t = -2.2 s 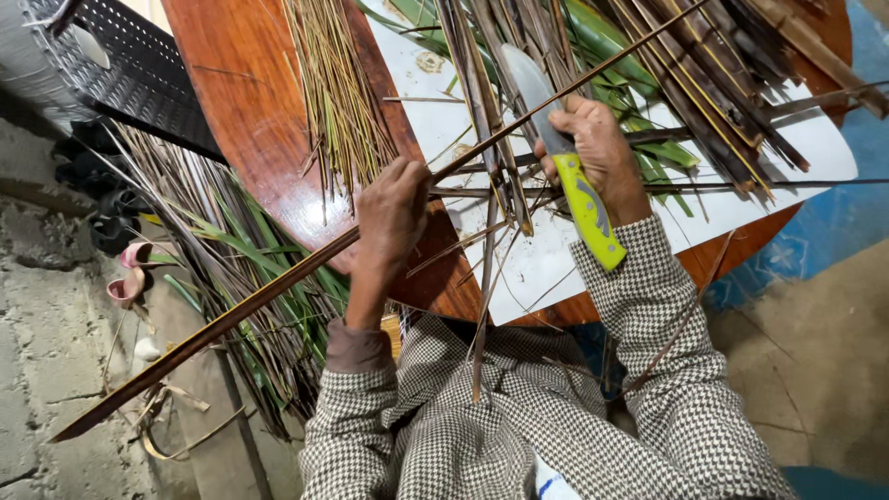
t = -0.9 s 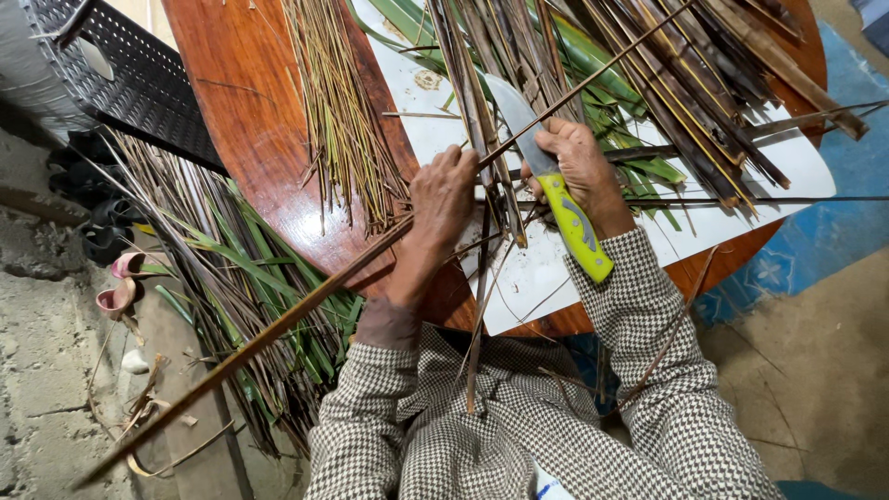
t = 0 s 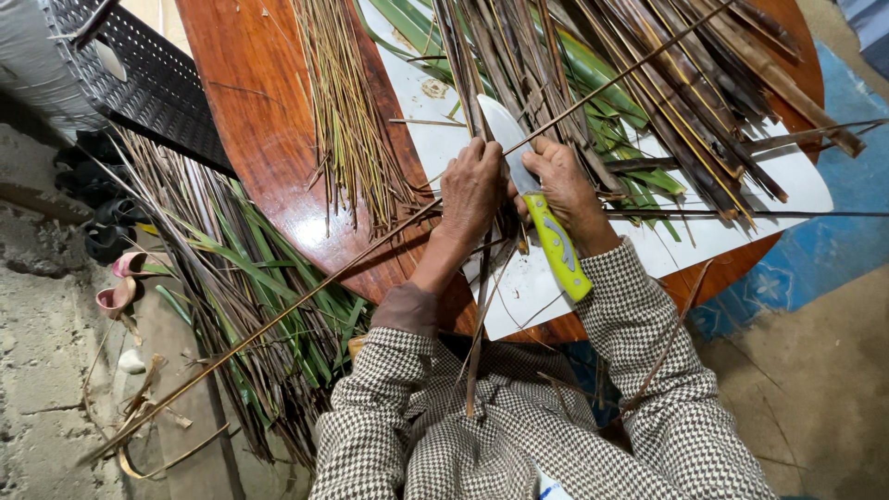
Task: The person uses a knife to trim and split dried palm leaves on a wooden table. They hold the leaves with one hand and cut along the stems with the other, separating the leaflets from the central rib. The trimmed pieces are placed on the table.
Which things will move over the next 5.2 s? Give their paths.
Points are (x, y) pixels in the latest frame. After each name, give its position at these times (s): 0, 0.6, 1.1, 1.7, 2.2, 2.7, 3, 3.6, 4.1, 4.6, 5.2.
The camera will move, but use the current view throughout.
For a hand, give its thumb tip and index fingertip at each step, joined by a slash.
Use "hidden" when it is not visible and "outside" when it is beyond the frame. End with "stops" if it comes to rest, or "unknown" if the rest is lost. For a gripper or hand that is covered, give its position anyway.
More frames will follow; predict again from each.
knife with lime-green handle: (533, 197) (555, 186) (543, 195) (551, 190) (554, 184) (544, 189) (562, 179) (548, 185) (572, 173) (567, 174) (543, 199)
long dried brown palm leaf: (424, 211) (410, 225) (423, 216) (417, 225) (394, 241) (391, 254) (387, 262) (388, 268) (384, 281) (370, 285) (387, 273)
left hand: (504, 181)/(493, 162) (466, 185)/(464, 185) (491, 179)/(492, 170) (490, 176)/(490, 174) (462, 195)/(461, 192) (514, 177)/(503, 160) (489, 189)/(487, 179) (494, 176)/(501, 169) (484, 203)/(484, 193) (442, 220)/(443, 217) (469, 183)/(467, 181)
right hand: (516, 154)/(512, 154) (542, 143)/(538, 146) (529, 155)/(528, 154) (532, 153)/(528, 152) (544, 146)/(541, 143) (533, 148)/(531, 144) (553, 139)/(549, 139) (542, 146)/(538, 138) (564, 134)/(557, 130) (562, 134)/(556, 129) (521, 162)/(504, 145)

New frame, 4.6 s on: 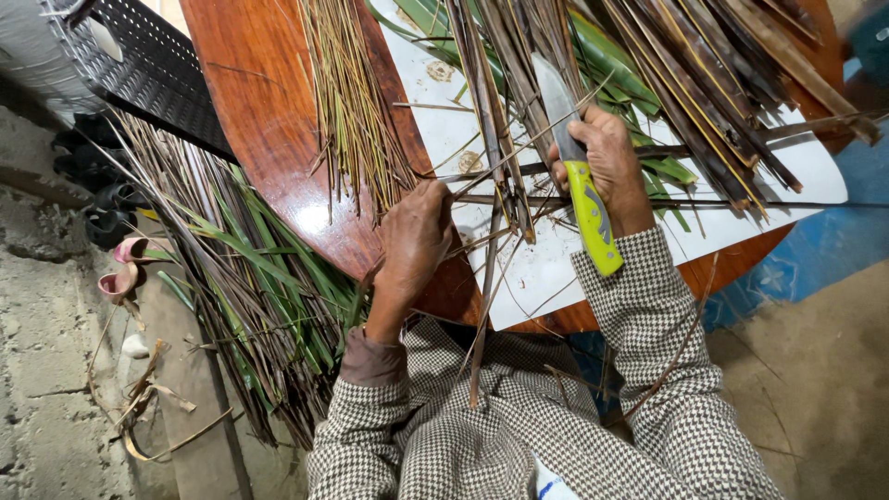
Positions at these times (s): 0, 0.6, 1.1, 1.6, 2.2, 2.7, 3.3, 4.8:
knife with lime-green handle: (575, 164) (550, 190) (551, 192) (551, 197) (560, 185) (615, 145) (552, 195) (620, 139)
long dried brown palm leaf: (372, 275) (390, 264) (391, 269) (387, 257) (402, 250) (439, 235) (461, 212) (483, 187)
left hand: (445, 210)/(446, 207) (473, 172)/(472, 170) (477, 143)/(477, 140) (446, 116)/(449, 122) (491, 142)/(489, 145) (488, 180)/(483, 186) (514, 147)/(509, 150) (477, 196)/(471, 198)
right hand: (571, 123)/(565, 118) (528, 151)/(511, 133) (527, 156)/(507, 134) (526, 162)/(498, 135) (539, 146)/(519, 113) (615, 99)/(601, 79) (531, 149)/(523, 149) (617, 103)/(601, 76)

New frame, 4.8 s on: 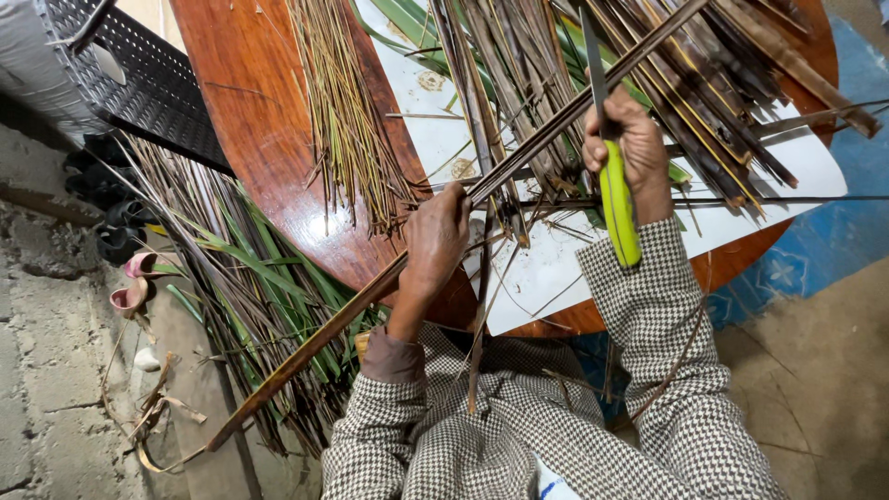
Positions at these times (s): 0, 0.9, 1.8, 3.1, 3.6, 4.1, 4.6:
knife with lime-green handle: (610, 142) (608, 147) (594, 154) (568, 175) (569, 184) (599, 184) (590, 191)
long dried brown palm leaf: (475, 194) (486, 175) (526, 151) (541, 115) (541, 94) (554, 81) (561, 84)
left hand: (470, 204)/(464, 205) (442, 204)/(443, 208) (447, 222)/(444, 222) (452, 208)/(454, 201) (458, 179)/(465, 164) (484, 172)/(471, 155) (479, 162)/(477, 158)
right hand: (604, 106)/(588, 81) (598, 112)/(595, 118) (581, 114)/(577, 128) (551, 140)/(543, 138) (563, 154)/(557, 119) (580, 179)/(574, 128) (568, 191)/(561, 142)

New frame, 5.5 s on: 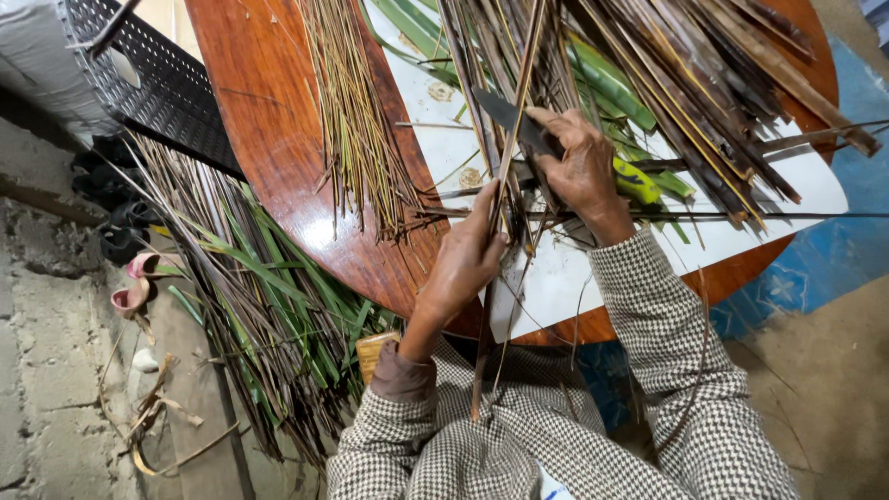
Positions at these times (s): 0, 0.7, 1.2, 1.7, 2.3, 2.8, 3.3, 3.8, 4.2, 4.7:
knife with lime-green handle: (558, 149) (568, 156) (562, 168) (572, 172) (574, 173) (566, 186) (558, 194) (558, 199) (556, 204) (555, 210)
long dried brown palm leaf: (525, 76) (538, 75) (544, 78) (562, 73) (560, 75) (552, 79) (554, 79) (558, 84) (552, 87) (546, 84)
left hand: (498, 242)/(493, 181) (501, 219)/(501, 193) (517, 191)/(517, 169) (516, 186)/(522, 171) (515, 181)/(518, 191) (528, 186)/(523, 186) (529, 207)/(525, 190) (532, 197)/(530, 189) (520, 184)/(522, 184) (509, 164)/(516, 171)
right hand: (539, 156)/(530, 109) (537, 152)/(546, 135) (545, 149)/(545, 152) (558, 158)/(555, 157) (564, 160)/(561, 159) (552, 172)/(550, 175) (508, 207)/(539, 174) (498, 220)/(538, 174) (499, 212)/(533, 183) (499, 206)/(520, 183)

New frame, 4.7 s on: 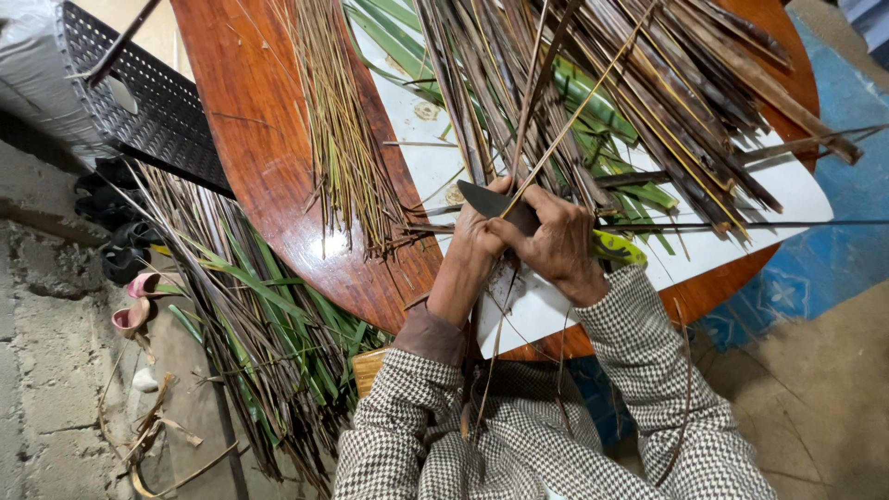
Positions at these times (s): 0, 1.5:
knife with lime-green handle: (545, 224) (582, 231)
left hand: (499, 178)/(506, 185) (524, 183)/(525, 188)
right hand: (489, 221)/(510, 198) (511, 217)/(532, 215)

